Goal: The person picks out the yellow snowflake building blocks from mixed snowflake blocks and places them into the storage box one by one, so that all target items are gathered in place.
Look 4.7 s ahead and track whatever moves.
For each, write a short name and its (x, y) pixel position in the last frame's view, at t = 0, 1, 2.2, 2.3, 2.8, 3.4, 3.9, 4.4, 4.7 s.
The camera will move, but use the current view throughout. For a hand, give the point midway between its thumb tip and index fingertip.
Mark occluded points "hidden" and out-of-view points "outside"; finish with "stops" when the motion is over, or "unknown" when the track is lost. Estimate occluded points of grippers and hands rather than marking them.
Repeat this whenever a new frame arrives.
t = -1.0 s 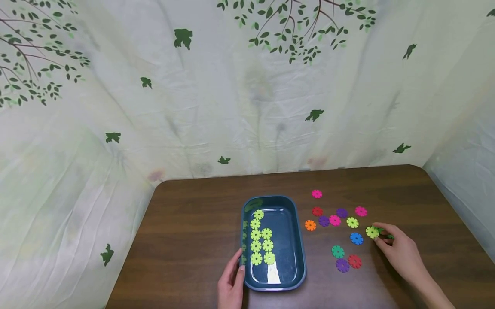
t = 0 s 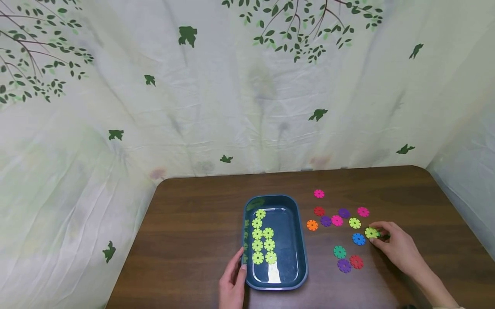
yellow snowflake block: (371, 233) (356, 225) (313, 219) (309, 218) (292, 215) (275, 213) (271, 215) stops
right hand: (362, 234) (350, 224) (309, 217) (305, 215) (287, 214) (269, 211) (264, 213) stops

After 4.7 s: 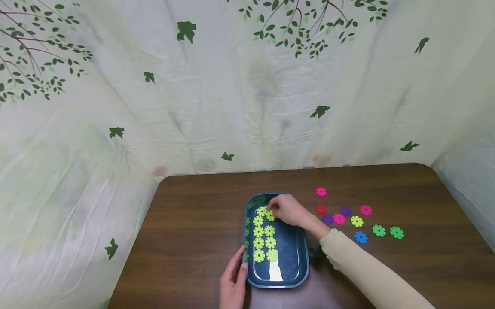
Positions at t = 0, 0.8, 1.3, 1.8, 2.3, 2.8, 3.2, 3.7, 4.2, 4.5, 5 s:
right hand: (263, 210) (260, 216) (255, 212) (263, 211) (281, 220) (309, 229) (332, 229) (349, 224) (346, 222) stops

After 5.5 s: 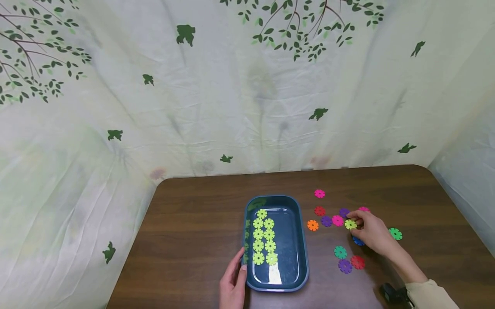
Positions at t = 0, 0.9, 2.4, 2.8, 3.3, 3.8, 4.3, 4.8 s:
yellow snowflake block: (350, 224) (353, 224) (351, 226) (346, 225) (338, 222) (325, 217) (310, 217) (299, 215)
right hand: (341, 225) (342, 224) (344, 224) (340, 223) (333, 221) (319, 216) (306, 215) (294, 215)

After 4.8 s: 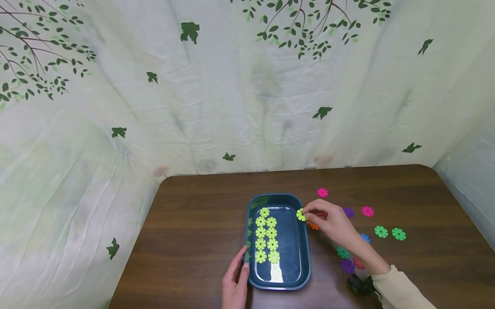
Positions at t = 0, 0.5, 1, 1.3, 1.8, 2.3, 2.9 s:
yellow snowflake block: (302, 215) (289, 213) (280, 210) (276, 208) (275, 208) (273, 209) (271, 210)
right hand: (297, 215) (284, 214) (274, 209) (270, 207) (267, 207) stops

